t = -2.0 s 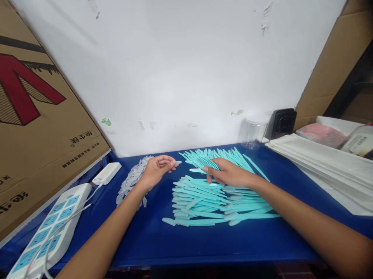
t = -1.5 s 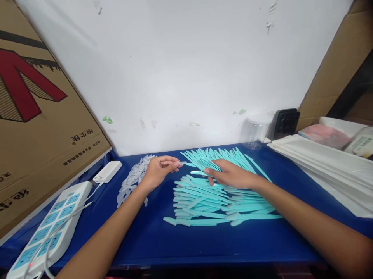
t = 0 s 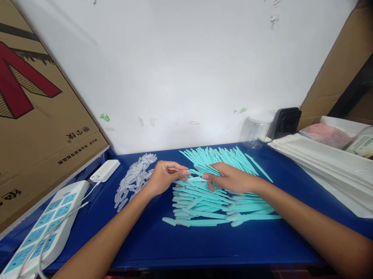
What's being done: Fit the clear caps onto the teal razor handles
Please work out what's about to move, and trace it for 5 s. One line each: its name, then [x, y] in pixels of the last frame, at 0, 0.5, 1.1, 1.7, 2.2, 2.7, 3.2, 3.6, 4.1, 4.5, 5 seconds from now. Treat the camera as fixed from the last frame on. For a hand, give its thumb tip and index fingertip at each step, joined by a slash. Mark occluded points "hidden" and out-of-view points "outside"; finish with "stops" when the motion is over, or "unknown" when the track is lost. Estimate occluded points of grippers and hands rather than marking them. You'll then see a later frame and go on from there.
bunch of teal razor handles: [207, 170] [215, 159] [218, 157] [216, 158] [217, 157] [216, 158] [212, 163] [211, 165] [210, 166] [218, 155] [215, 158]
teal razor handle: [198, 173] [194, 163] [196, 165] [201, 179] hidden hidden hidden hidden hidden hidden hidden
clear razor cap: [189, 171] [180, 163] [182, 166] [184, 178] hidden hidden hidden hidden hidden hidden hidden
teal razor handle: hidden hidden hidden [208, 162] [208, 163] [207, 163] [202, 168] [200, 169] [201, 173] [201, 179] hidden
clear razor cap: hidden hidden hidden hidden [154, 166] [167, 158] [185, 164] [190, 169] [193, 171] [187, 174] hidden
left hand: [189, 173]/[188, 172] [179, 164]/[178, 164] [182, 167]/[181, 168] [184, 178]/[181, 182] [155, 166]/[153, 167] [170, 161]/[169, 158] [183, 165]/[182, 162] [189, 171]/[188, 170] [193, 172]/[190, 171] [187, 172]/[184, 174] [179, 170]/[175, 175]
right hand: [203, 177]/[213, 192] [210, 167]/[219, 180] [212, 164]/[223, 176] [210, 164]/[218, 173] [211, 166]/[212, 166] [210, 166]/[214, 170] [206, 170]/[208, 176] [205, 172]/[206, 179] [203, 173]/[206, 180] [211, 160]/[220, 170] [210, 166]/[210, 161]

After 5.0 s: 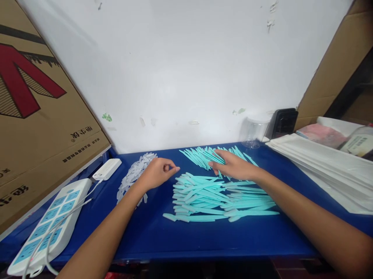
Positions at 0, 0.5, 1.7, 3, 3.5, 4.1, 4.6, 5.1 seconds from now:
bunch of teal razor handles: [214, 157] [216, 156] [213, 162] [212, 164] [211, 164] [215, 154] stops
teal razor handle: hidden hidden [200, 168] [199, 170] [200, 172] [204, 172] [204, 178] hidden
clear razor cap: hidden [155, 173] [183, 163] [186, 166] [190, 170] [187, 172] hidden hidden
left hand: [179, 168]/[175, 173] [158, 175]/[153, 173] [182, 166]/[182, 163] [185, 169]/[186, 165] [189, 173]/[190, 169] [188, 173]/[186, 175] [181, 170]/[180, 171] [152, 171]/[146, 172]
right hand: [209, 165]/[209, 160] [209, 164]/[213, 161] [207, 173]/[217, 178] [205, 177]/[216, 180] [204, 175]/[213, 183] [208, 162]/[216, 166] [211, 162]/[219, 170] [210, 160]/[217, 164]

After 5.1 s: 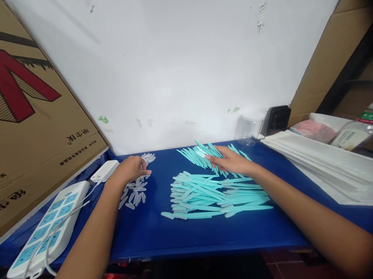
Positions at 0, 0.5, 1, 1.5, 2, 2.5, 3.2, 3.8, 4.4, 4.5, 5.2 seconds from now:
bunch of teal razor handles: [210, 151] [208, 155] [207, 158] [204, 164] [203, 163] [209, 157] [210, 156] hidden hidden hidden [215, 151]
teal razor handle: hidden hidden [198, 164] [196, 170] [197, 171] [198, 172] [202, 175] hidden hidden hidden hidden
clear razor cap: [147, 172] [162, 168] [181, 163] [184, 168] [189, 169] [184, 174] hidden hidden hidden hidden hidden
teal razor handle: hidden hidden hidden hidden [193, 196] [193, 196] [193, 196] [203, 204] [205, 201] [204, 201] hidden
left hand: [150, 172]/[144, 172] [167, 170]/[162, 171] [179, 161]/[177, 161] [185, 167]/[182, 168] [187, 168]/[183, 169] [183, 170]/[180, 172] [189, 204]/[185, 190] [201, 207]/[202, 186] [199, 203]/[193, 186] [197, 200]/[192, 185] [153, 175]/[152, 174]
right hand: [206, 159]/[213, 162] [206, 162]/[210, 165] [201, 168]/[199, 164] [198, 173]/[195, 161] [197, 170]/[195, 159] [204, 162]/[210, 163] [206, 160]/[211, 163] [230, 165]/[236, 164] [216, 154]/[224, 158] [214, 155]/[222, 159] [212, 154]/[215, 156]

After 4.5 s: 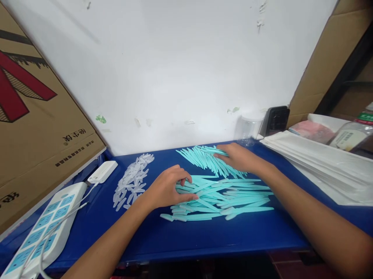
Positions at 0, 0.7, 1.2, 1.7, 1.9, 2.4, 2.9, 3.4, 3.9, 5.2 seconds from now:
bunch of teal razor handles: hidden [215, 151] [211, 152] [209, 158] [210, 159] [208, 161] [212, 154] [213, 153] [210, 155] [209, 160]
teal razor handle: hidden hidden hidden [201, 164] [198, 165] [197, 171] [200, 177] hidden hidden hidden
clear razor cap: hidden hidden [151, 180] [180, 164] [182, 165] [186, 171] hidden hidden hidden hidden
clear razor cap: hidden hidden hidden hidden hidden hidden hidden [150, 170] [161, 160] [177, 163]
left hand: [197, 201]/[191, 186] [152, 175]/[152, 174] [153, 182]/[148, 181] [178, 166]/[180, 164] [180, 167]/[181, 167] [184, 171]/[184, 173] [155, 161]/[154, 161] [151, 170]/[147, 175] [162, 163]/[162, 163] [176, 165]/[176, 160]
right hand: [214, 155]/[222, 159] [212, 154]/[215, 156] [210, 156]/[217, 162] [205, 164]/[211, 170] [204, 167]/[210, 172] [201, 172]/[211, 173] [202, 160]/[207, 168] [204, 159]/[207, 165] [204, 159]/[207, 165] [201, 170]/[212, 173]

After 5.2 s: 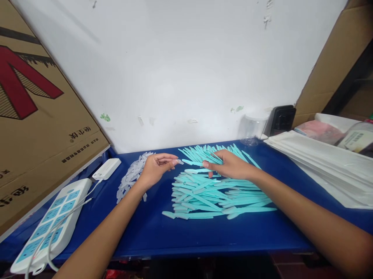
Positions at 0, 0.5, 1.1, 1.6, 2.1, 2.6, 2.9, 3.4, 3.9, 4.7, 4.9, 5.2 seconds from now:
bunch of teal razor handles: [212, 159] [212, 158] [209, 161] [207, 165] [205, 167] [215, 152] [212, 153] [214, 154] [214, 153] [215, 150] [214, 151] [207, 160]
teal razor handle: [196, 164] [196, 163] [196, 167] [196, 171] [195, 174] [203, 175] hidden hidden hidden hidden hidden hidden
clear razor cap: [180, 162] [179, 161] [184, 165] [185, 171] [184, 173] [188, 174] hidden hidden hidden hidden hidden hidden
teal razor handle: hidden hidden hidden hidden hidden hidden hidden hidden hidden [205, 155] [203, 156] [195, 165]
clear razor cap: hidden hidden hidden hidden hidden hidden hidden hidden [163, 159] [165, 153] [171, 156] [179, 161]
left hand: [178, 163]/[178, 159] [178, 162]/[177, 159] [184, 167]/[182, 166] [185, 171]/[184, 171] [186, 168]/[186, 171] [189, 174]/[189, 176] [179, 165]/[180, 166] [152, 157]/[146, 151] [163, 158]/[161, 159] [167, 150]/[167, 157] [175, 154]/[172, 161] [180, 155]/[176, 163]
right hand: [203, 168]/[214, 172] [203, 169]/[213, 173] [201, 171]/[211, 176] [201, 176]/[207, 180] [200, 177]/[201, 181] [210, 155]/[218, 160] [209, 158]/[218, 160] [211, 158]/[216, 162] [212, 157]/[215, 159] [208, 154]/[213, 162] [207, 157]/[211, 164] [200, 165]/[205, 175]

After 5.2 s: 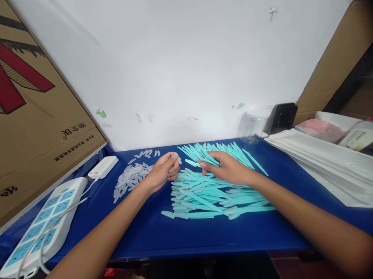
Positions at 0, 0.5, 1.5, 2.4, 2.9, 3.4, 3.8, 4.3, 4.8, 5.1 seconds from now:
bunch of teal razor handles: [208, 159] [206, 161] [216, 149] [213, 153] [215, 155] [213, 160] [211, 163] [209, 167] [212, 162] [210, 165]
teal razor handle: hidden hidden hidden hidden hidden [203, 163] [200, 167] [202, 173] hidden hidden
clear razor cap: hidden hidden hidden hidden [177, 163] [186, 165] [190, 165] [194, 172] hidden hidden
left hand: [179, 154]/[175, 162] [185, 158]/[182, 164] [178, 156]/[178, 162] [181, 163]/[182, 156] [178, 156]/[179, 161] [184, 160]/[182, 163] [188, 164]/[186, 167] [196, 170]/[191, 172] [185, 165]/[181, 168] [168, 190]/[164, 184]
right hand: [201, 165]/[206, 175] [199, 165]/[204, 173] [209, 155]/[217, 163] [210, 159]/[213, 161] [207, 159]/[217, 170] [206, 166]/[208, 168] [204, 171]/[202, 170] [203, 174]/[202, 169] [204, 168]/[207, 166] [205, 172]/[206, 170]

